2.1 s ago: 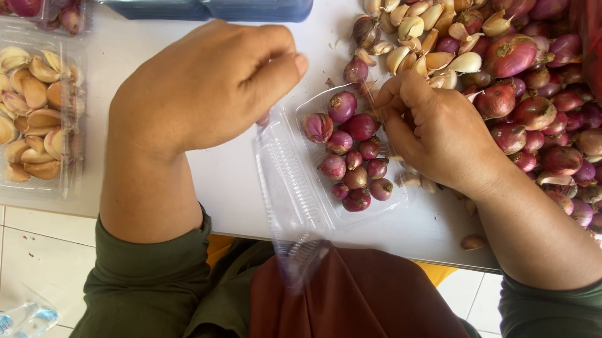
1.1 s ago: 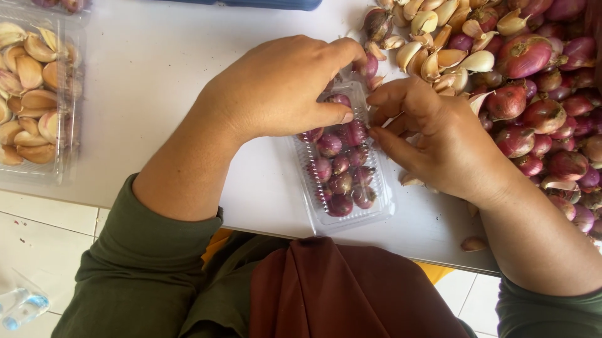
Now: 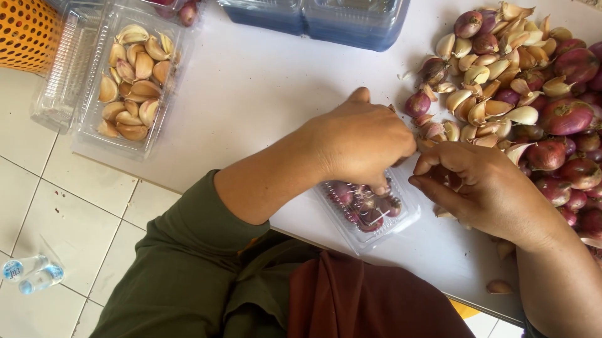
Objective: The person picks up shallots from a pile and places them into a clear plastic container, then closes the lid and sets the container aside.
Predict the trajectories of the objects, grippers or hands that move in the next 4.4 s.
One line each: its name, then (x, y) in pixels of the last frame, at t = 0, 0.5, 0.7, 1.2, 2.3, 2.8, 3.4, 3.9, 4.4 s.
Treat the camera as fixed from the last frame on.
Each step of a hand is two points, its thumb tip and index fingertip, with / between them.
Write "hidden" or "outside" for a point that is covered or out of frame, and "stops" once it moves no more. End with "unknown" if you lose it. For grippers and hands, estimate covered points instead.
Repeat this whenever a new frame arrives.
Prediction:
clear plastic container filled with shallots: (362, 192) (296, 158) (296, 158) (273, 138) (262, 116) (257, 111) (235, 103) (213, 95) (211, 95)
left hand: (378, 192)/(384, 167) (295, 137)/(276, 127) (290, 130)/(313, 120) (313, 168)/(299, 111) (270, 152)/(328, 120) (286, 164)/(308, 149) (317, 172)/(288, 152) (242, 134)/(251, 132) (246, 139)/(247, 135)
right hand: (417, 183)/(419, 182) (418, 177)/(422, 175) (417, 177)/(420, 173) (418, 179)/(418, 167) stops

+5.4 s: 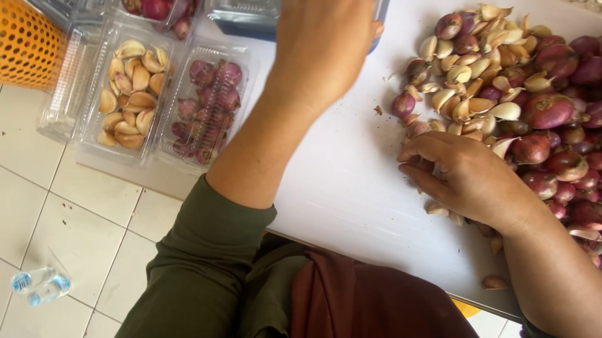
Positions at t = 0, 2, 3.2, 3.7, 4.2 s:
clear plastic clamshell container: hidden hidden (301, 1) (523, 10) (480, 134)
left hand: (382, 34)/(356, 27) (378, 5)/(357, 15) outside (432, 25)/(467, 10) (397, 143)/(397, 152)
right hand: (409, 173)/(404, 161) (412, 158)/(409, 149) (407, 50)/(382, 13) outside/(493, 9) outside/(466, 3)

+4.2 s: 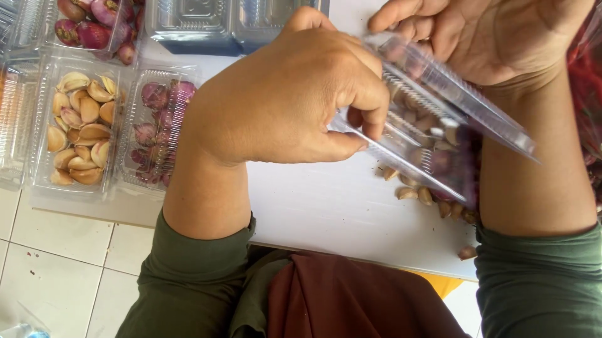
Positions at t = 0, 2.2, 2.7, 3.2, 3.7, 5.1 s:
clear plastic clamshell container: (428, 122) (331, 163) (335, 166) (342, 166) (344, 165) (347, 164)
left hand: (358, 141)/(358, 150) (299, 172)/(309, 164) (303, 172)/(311, 162) (312, 176)/(319, 164) (313, 176)/(320, 164) (312, 171)/(314, 153)

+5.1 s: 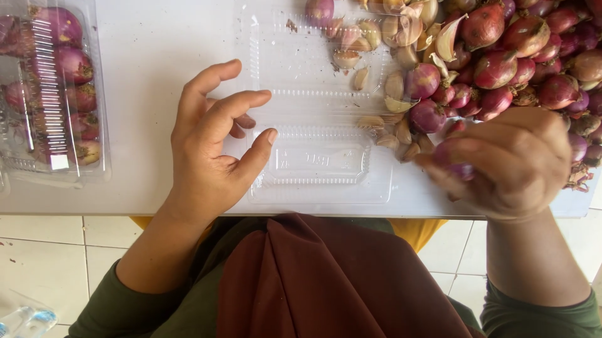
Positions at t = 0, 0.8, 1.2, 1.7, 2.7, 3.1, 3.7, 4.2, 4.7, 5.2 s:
round pink shallot: hidden hidden (368, 157) (368, 157) (368, 157) (368, 157) (334, 157) (340, 149) stops
dark purple split shallot: (427, 115) (427, 115) (427, 115) (431, 125) (325, 154) (367, 183) (365, 159) (373, 147) stops
pointed purple shallot: (456, 161) (337, 168) (340, 168) (324, 167) (297, 164) (298, 160) hidden hidden hidden hidden
small purple shallot: hidden (311, 165) hidden hidden (279, 183) (281, 181) hidden hidden hidden hidden
left hand: (269, 127)/(264, 103) (260, 133)/(274, 124) (325, 161)/(322, 174) (335, 156)/(336, 173) (299, 189)/(281, 166) (298, 184)/(276, 170) (335, 150)/(320, 165) (323, 148)/(315, 166) (330, 153)/(318, 162) (329, 154)/(316, 162)
right hand: (414, 154)/(458, 151) (323, 174)/(325, 166) (430, 127)/(450, 112) (438, 139)/(445, 108) (330, 171)/(328, 142) (376, 198)/(371, 173) (363, 167)/(372, 152) (498, 119)/(499, 103) (451, 135)/(447, 129) (474, 102)/(473, 89)

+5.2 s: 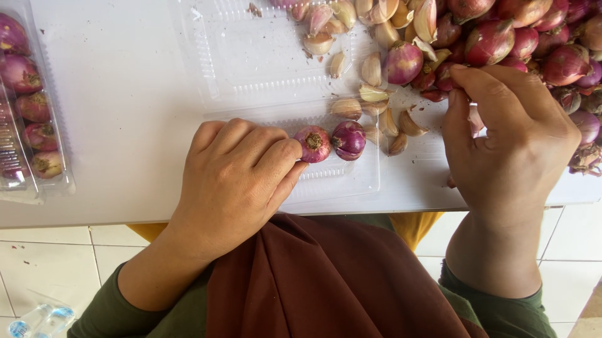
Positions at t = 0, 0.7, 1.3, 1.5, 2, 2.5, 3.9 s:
small bright red shallot: hidden hidden hidden hidden (435, 73) (311, 168) (301, 173)
small slender red shallot: hidden hidden hidden hidden (435, 101) (325, 179) (324, 171)
large red shallot: (489, 42) (489, 42) (489, 42) (489, 42) (489, 42) (489, 42) (427, 109)
left hand: (300, 151)/(284, 161) (296, 150)/(285, 160) (297, 148)/(283, 160) (297, 149)/(283, 161) (296, 151)/(282, 159) (284, 147)/(278, 152) (300, 148)/(298, 146)
right hand: (460, 83)/(458, 68) (424, 82)/(421, 74) (403, 111)/(403, 90) (406, 111)/(408, 88) (406, 106)/(416, 83) (318, 210)/(306, 186) (462, 100)/(452, 82)

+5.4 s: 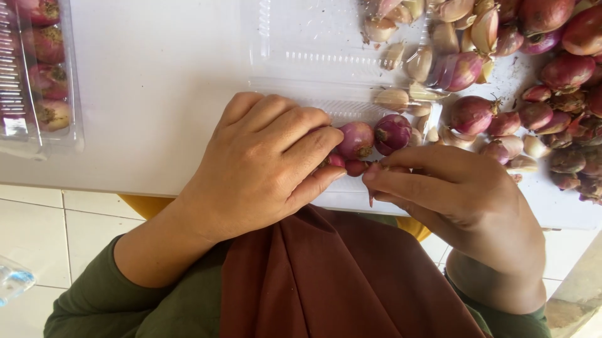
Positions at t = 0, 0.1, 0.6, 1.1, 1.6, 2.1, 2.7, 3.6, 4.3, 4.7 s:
medium red shallot: hidden hidden hidden hidden (368, 162) (323, 150) (271, 129) hidden (275, 108) hidden
left hand: (346, 161)/(329, 141) (343, 157)/(328, 141) (316, 152)/(319, 145) (303, 147)/(304, 137) (265, 160)/(265, 154) (267, 162)/(261, 165) (284, 153)/(261, 164) (347, 163)/(354, 127) (267, 120)/(303, 118) (298, 125)/(312, 128)
right hand: (386, 194)/(372, 176) (385, 192)/(373, 174) (401, 196)/(389, 177) (407, 177)/(397, 162) (365, 178)/(376, 166) (320, 166)/(333, 159) (311, 141)/(310, 142) (507, 138)/(493, 115) (483, 138)/(473, 151) (354, 139)/(338, 132)

